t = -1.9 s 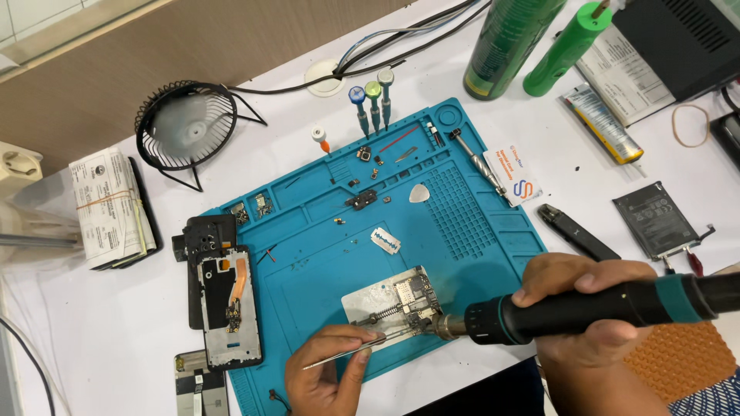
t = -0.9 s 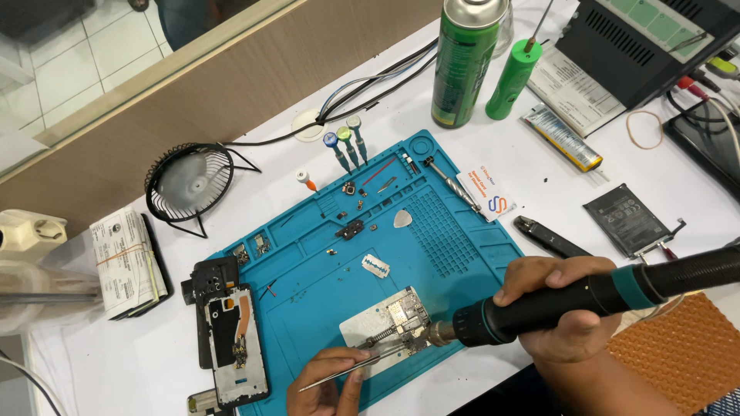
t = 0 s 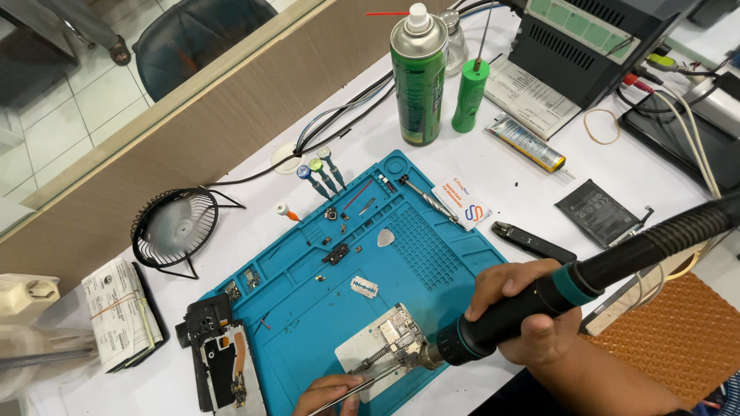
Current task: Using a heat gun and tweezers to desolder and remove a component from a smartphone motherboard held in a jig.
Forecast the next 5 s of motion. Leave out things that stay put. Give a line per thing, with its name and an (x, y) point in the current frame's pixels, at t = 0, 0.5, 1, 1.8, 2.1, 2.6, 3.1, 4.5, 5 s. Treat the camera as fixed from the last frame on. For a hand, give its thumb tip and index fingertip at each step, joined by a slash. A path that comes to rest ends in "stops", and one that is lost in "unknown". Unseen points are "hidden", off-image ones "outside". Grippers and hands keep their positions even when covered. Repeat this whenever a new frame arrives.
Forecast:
black and teal heat gun: (517, 312) (528, 299) (529, 306) (531, 302) (504, 305) (491, 320) (487, 319) (497, 318) (489, 316)
metal tweezers: (353, 391) (351, 394) (362, 388) (369, 379) (340, 394) (342, 395) (341, 391) (339, 397) (335, 396)
left hand: (353, 400)/(346, 383) (354, 396)/(348, 383) (353, 404)/(345, 383) (331, 407)/(339, 381) (347, 393)/(344, 384) (348, 394)/(340, 390) (346, 391)/(343, 386) (343, 397)/(339, 393) (342, 397)/(337, 392)

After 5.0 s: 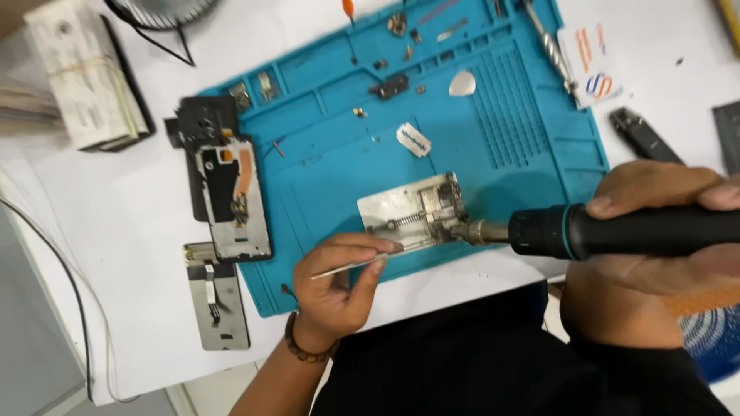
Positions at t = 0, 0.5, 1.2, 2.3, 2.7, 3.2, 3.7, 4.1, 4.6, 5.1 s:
black and teal heat gun: (636, 231) (615, 242) (607, 246) (606, 252) (617, 252) (608, 252) stops
right hand: outside/(692, 194) (674, 252)/(607, 216) (579, 253)/(592, 213) (586, 263)/(588, 217) (623, 233)/(616, 234) (588, 268)/(586, 211) (585, 276)/(583, 211) (580, 250)/(591, 215) (613, 231)/(614, 244) (591, 249)/(589, 218)

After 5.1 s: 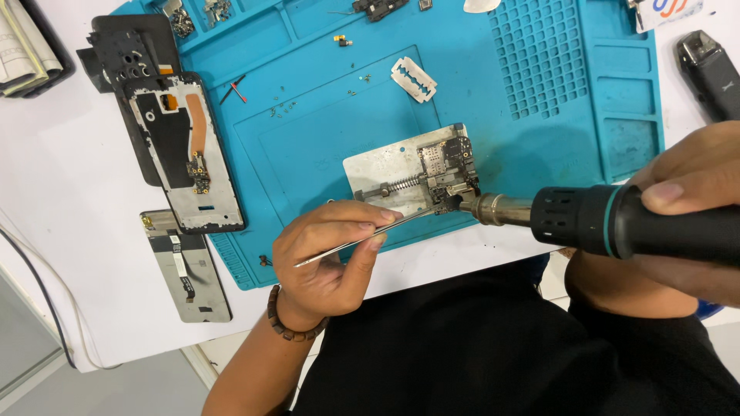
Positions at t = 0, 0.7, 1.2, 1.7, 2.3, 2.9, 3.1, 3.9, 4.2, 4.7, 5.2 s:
black and teal heat gun: (653, 225) (659, 221) outside outside (722, 219) (686, 220) (675, 218) (699, 223) (724, 229) (716, 228) (721, 231)
metal tweezers: (363, 238) (366, 239) (381, 241) (378, 233) (372, 237) (370, 242) (368, 243) (369, 244) (370, 248) (367, 256) (369, 260)
left hand: (380, 235)/(369, 231) (381, 237)/(371, 232) (392, 240)/(390, 232) (381, 234)/(377, 228) (378, 241)/(374, 237) (385, 239)/(373, 236) (382, 240)/(373, 236) (382, 241)/(375, 238) (379, 247)/(374, 243) (381, 254)/(374, 252) (377, 259)/(373, 257)
right hand: (630, 216)/(640, 181) (621, 224)/(652, 185) outside outside outside outside/(672, 189) (637, 223)/(660, 183) (678, 220)/outside outside outside outside

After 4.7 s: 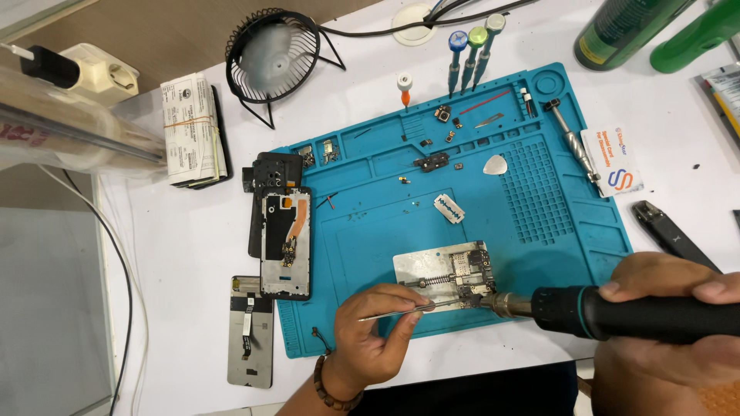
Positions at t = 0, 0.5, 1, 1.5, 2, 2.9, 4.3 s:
right hand: outside/(707, 289) outside/(671, 314) (738, 368)/(689, 293) (736, 351)/(700, 278) outside/(705, 274) (725, 352)/(654, 288) (655, 321)/(616, 298)

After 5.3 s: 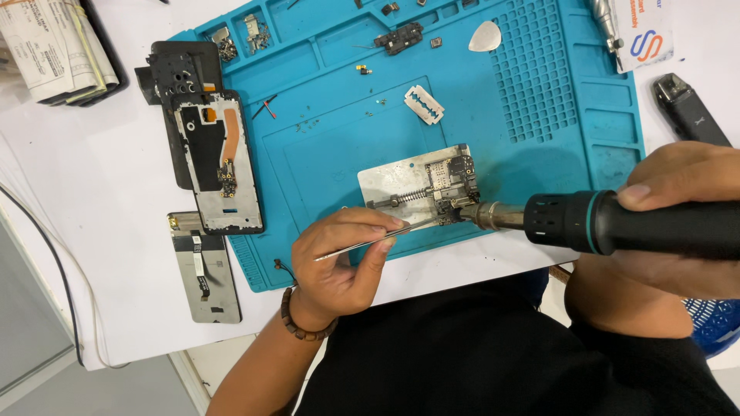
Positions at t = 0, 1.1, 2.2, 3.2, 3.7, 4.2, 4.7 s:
right hand: (635, 226)/(626, 196) (605, 241)/(625, 190) (615, 238)/(623, 194) (610, 248)/(626, 192) (609, 229)/(625, 193) (644, 255)/(622, 193) (622, 231)/(623, 198)

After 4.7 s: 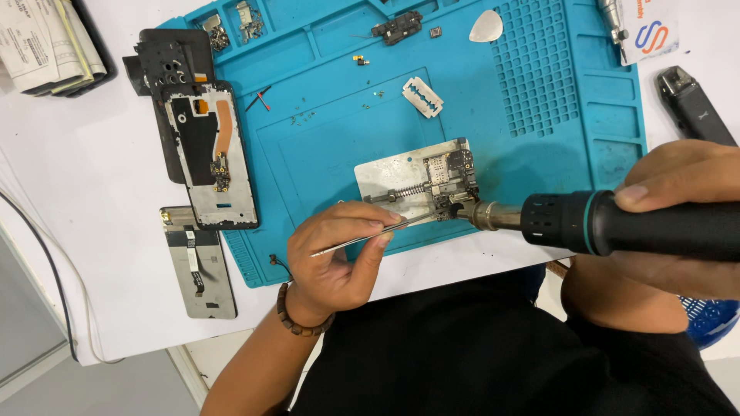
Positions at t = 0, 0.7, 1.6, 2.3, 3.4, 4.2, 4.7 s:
black and teal heat gun: (643, 225) (650, 220) (647, 221) (645, 220) (644, 222) (647, 220) outside
metal tweezers: (373, 233) (373, 237) (374, 236) (371, 234) (371, 235) (373, 236) (400, 227)
left hand: (386, 232)/(380, 230) (387, 233)/(381, 231) (388, 234)/(382, 230) (385, 231)/(378, 229) (384, 233)/(378, 230) (386, 232)/(380, 232) (403, 230)/(406, 220)
right hand: (624, 228)/(626, 194) (617, 234)/(631, 185) (615, 240)/(627, 186) (613, 233)/(629, 186) (611, 223)/(630, 189) (635, 224)/(632, 191) outside

